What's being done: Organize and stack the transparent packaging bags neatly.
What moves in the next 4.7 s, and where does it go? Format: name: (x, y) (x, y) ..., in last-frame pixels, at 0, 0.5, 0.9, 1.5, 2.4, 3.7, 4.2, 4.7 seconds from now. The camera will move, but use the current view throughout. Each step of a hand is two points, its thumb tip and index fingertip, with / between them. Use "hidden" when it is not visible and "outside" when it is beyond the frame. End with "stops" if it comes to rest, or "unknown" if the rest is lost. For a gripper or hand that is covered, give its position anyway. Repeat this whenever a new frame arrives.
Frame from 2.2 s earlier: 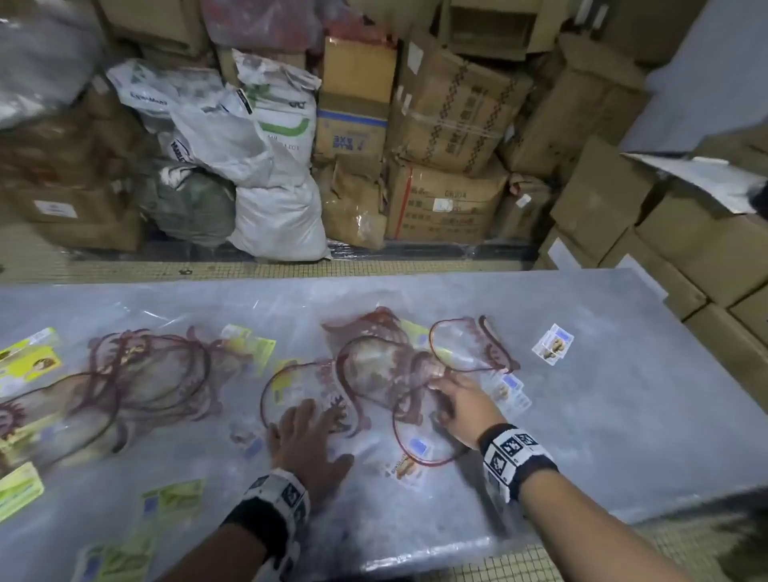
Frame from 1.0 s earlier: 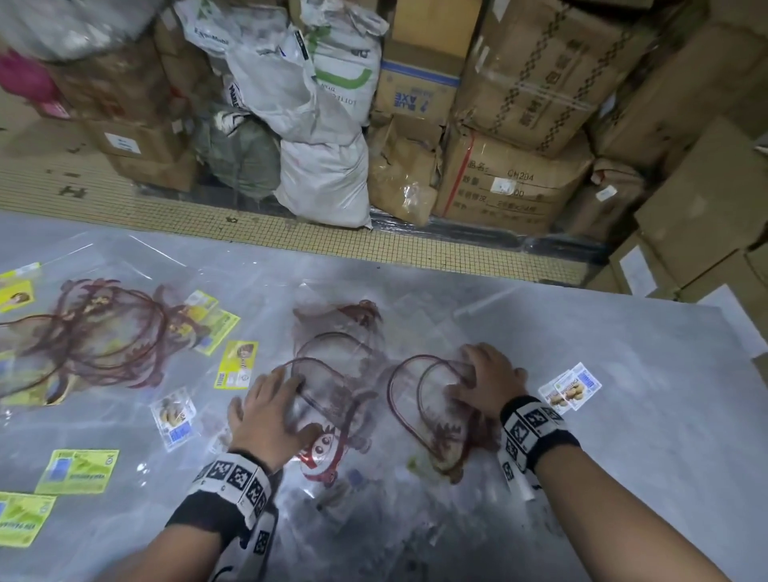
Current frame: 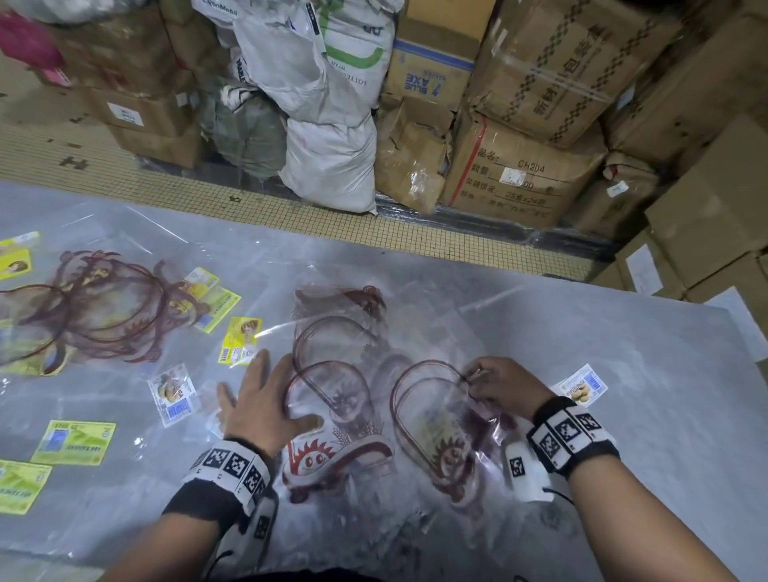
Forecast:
stack of clear bags with red print: (332, 422) (322, 426) (338, 421) (323, 412) (292, 410) (285, 406) (261, 417) (261, 420)
clear bags with red loop print: (438, 426) (405, 344) hidden hidden hidden hidden hidden hidden
clear bag with red loop print: (340, 366) (328, 356) (328, 356) (328, 356) (337, 374) hidden hidden hidden
clear bags with dark red print: (341, 312) (341, 312) (341, 312) (341, 312) (341, 312) (341, 312) (345, 335) (340, 337)
left hand: (323, 415)/(290, 350) (316, 413)/(280, 361) (268, 396)/(268, 364) (276, 404)/(283, 365) (244, 410)/(235, 360) (260, 406)/(230, 358) (234, 418)/(208, 364) (232, 426)/(207, 369)
right hand: (476, 394)/(464, 383) (444, 335)/(439, 309) (385, 392)/(378, 362) (368, 383)/(372, 347) (396, 366)/(398, 351) (323, 405)/(336, 369) (353, 378)/(394, 329) (372, 359)/(403, 336)

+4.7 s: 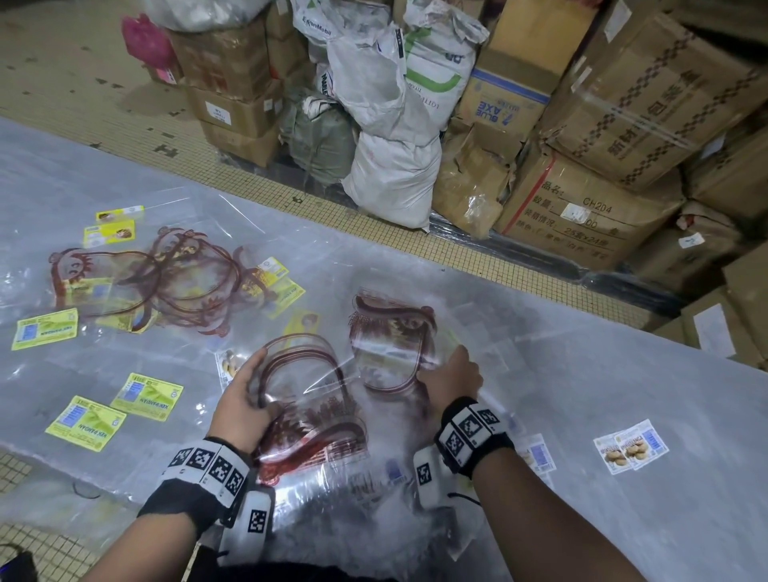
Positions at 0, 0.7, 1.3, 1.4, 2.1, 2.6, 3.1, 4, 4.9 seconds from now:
stack of clear bags with red print: (308, 410) (310, 412) (330, 405) (331, 408) (329, 390) (319, 384) (322, 388) (325, 383) (324, 378)
clear bags with dark red print: (391, 344) (388, 346) (430, 293) (413, 288) hidden hidden hidden hidden hidden
left hand: (282, 411)/(269, 352) (284, 405)/(265, 344) (303, 403)/(299, 350) (305, 403)/(301, 348) (293, 380)/(295, 351) (287, 354)/(289, 353) (290, 376)/(289, 359) (287, 392)/(295, 346) (292, 393)/(300, 354)
right hand: (420, 372)/(453, 354) (421, 354)/(427, 337) (483, 291)/(495, 245) (468, 291)/(483, 240) (381, 379)/(388, 343) (369, 404)/(361, 397) (368, 419)/(359, 393) (370, 400)/(373, 380) (362, 419)/(378, 372)

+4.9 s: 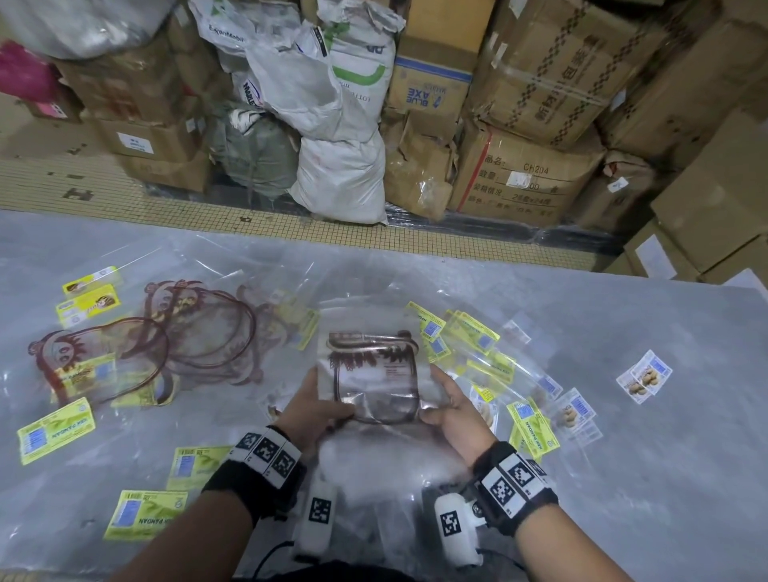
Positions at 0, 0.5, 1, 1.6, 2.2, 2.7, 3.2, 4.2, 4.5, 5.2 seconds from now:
stack of clear bags with red print: (376, 394) (373, 379) (377, 362) (384, 358) (373, 348) (384, 358) (409, 387) (412, 390) (412, 391) (408, 394)
left hand: (352, 417)/(343, 377) (355, 405)/(341, 347) (347, 362)/(332, 325) (353, 366)/(349, 340) (339, 358)/(308, 325) (365, 364)/(356, 346) (324, 363)/(333, 357) (336, 368)/(320, 369) (341, 364)/(326, 347) (335, 372)/(332, 359)
right hand: (423, 422)/(423, 374) (415, 371)/(411, 374) (416, 362)/(405, 341) (428, 377)/(421, 339) (450, 354)/(428, 364) (430, 401)/(437, 396) (492, 423)/(504, 418) (496, 406)/(494, 392) (497, 404)/(497, 396) (503, 411)/(500, 389)

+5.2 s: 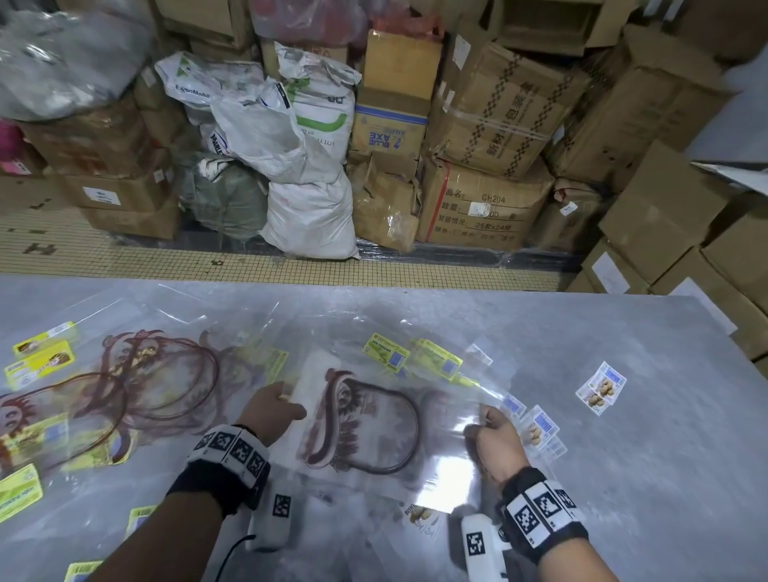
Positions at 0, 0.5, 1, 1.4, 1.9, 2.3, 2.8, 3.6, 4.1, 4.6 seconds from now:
stack of clear bags with red print: (374, 427) (372, 434) (371, 435) (367, 439) (364, 439) (360, 443) (366, 339) (369, 317) (368, 318) (368, 399)
left hand: (300, 411)/(297, 398) (286, 435)/(295, 415) (299, 430)/(301, 420) (298, 424)/(298, 416) (297, 426)/(298, 417) (292, 427)/(291, 421) (291, 330)/(290, 330) (317, 334)/(315, 322) (310, 331)/(306, 330) (308, 399)/(305, 396)
right hand: (469, 435)/(464, 413) (464, 436)/(458, 409) (463, 431)/(455, 413) (458, 429)/(452, 411) (452, 420)/(450, 402) (448, 430)/(439, 424) (456, 352)/(454, 346) (435, 343)/(438, 341) (442, 336)/(441, 335) (456, 407)/(447, 394)

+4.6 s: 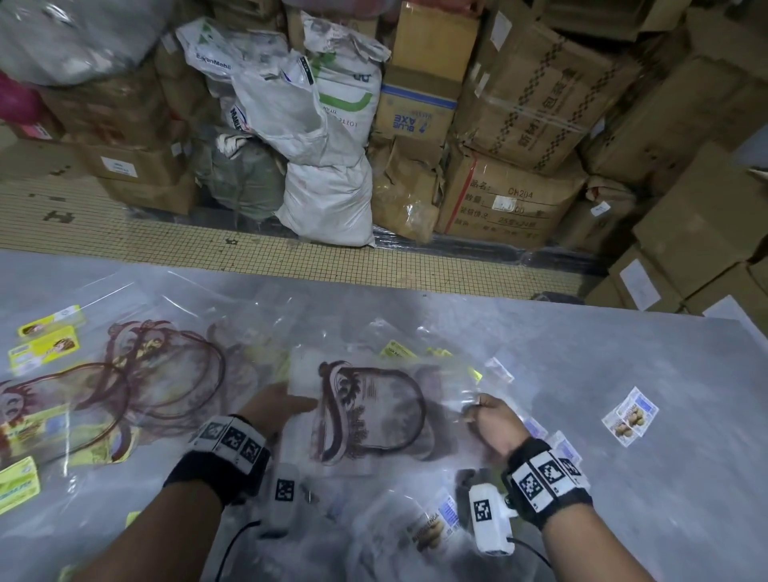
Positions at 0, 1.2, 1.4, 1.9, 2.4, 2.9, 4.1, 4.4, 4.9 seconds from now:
stack of clear bags with red print: (379, 412) (367, 419) (372, 429) (370, 436) (344, 452) (324, 479) (327, 468) stops
left hand: (316, 408)/(314, 404) (352, 409)/(318, 413) (352, 423)/(328, 423) (334, 428)/(323, 408) (310, 453)/(301, 444) (298, 469)/(290, 433) (292, 461)/(282, 424) (294, 451)/(286, 421) (280, 461)/(271, 416)
right hand: (471, 426)/(463, 413) (431, 488)/(431, 481) (423, 504)/(431, 494) (421, 523)/(429, 509) (417, 506)/(431, 539) (390, 452)/(388, 457) (381, 438)/(377, 444) (371, 460)/(372, 443) (370, 445)/(365, 447)

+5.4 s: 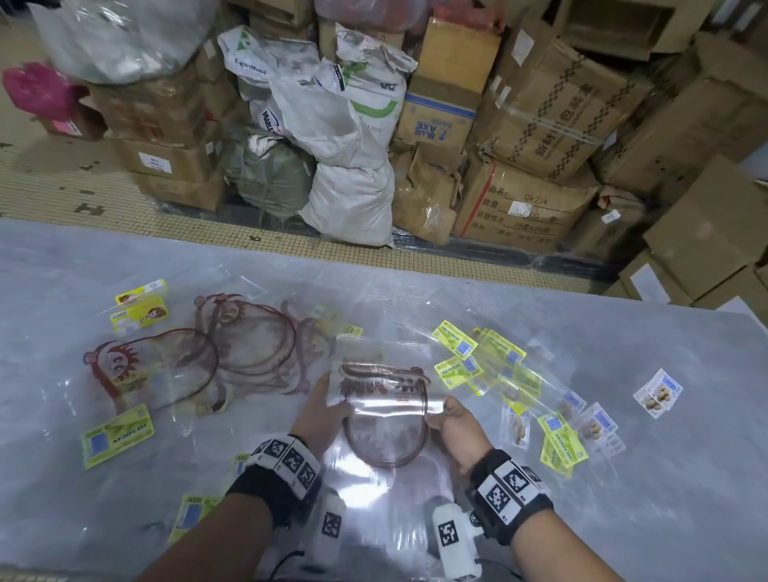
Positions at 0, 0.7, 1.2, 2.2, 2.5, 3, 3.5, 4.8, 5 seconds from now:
stack of clear bags with red print: (384, 422) (370, 423) (356, 411) (355, 411) (355, 410) (387, 395) (407, 406) (413, 419) (414, 418)
clear bag with red sun print: (152, 370) (152, 370) (164, 374) (215, 367) (231, 340) (277, 272) (283, 407) (278, 391) (278, 391)
left hand: (352, 411)/(346, 372) (266, 383)/(272, 366) (180, 358)/(154, 322) (184, 315)/(188, 290) (203, 286)/(206, 278) (230, 257)/(235, 252) (239, 391)/(216, 368) (296, 358)/(300, 314) (296, 352)/(300, 317)
right hand: (429, 427)/(422, 411) (405, 424)/(400, 399) (391, 414)/(386, 398) (391, 413)/(392, 406) (390, 413)/(391, 403) (418, 403)/(416, 386) (440, 412)/(438, 392) (448, 432)/(445, 413) (446, 434)/(444, 414)

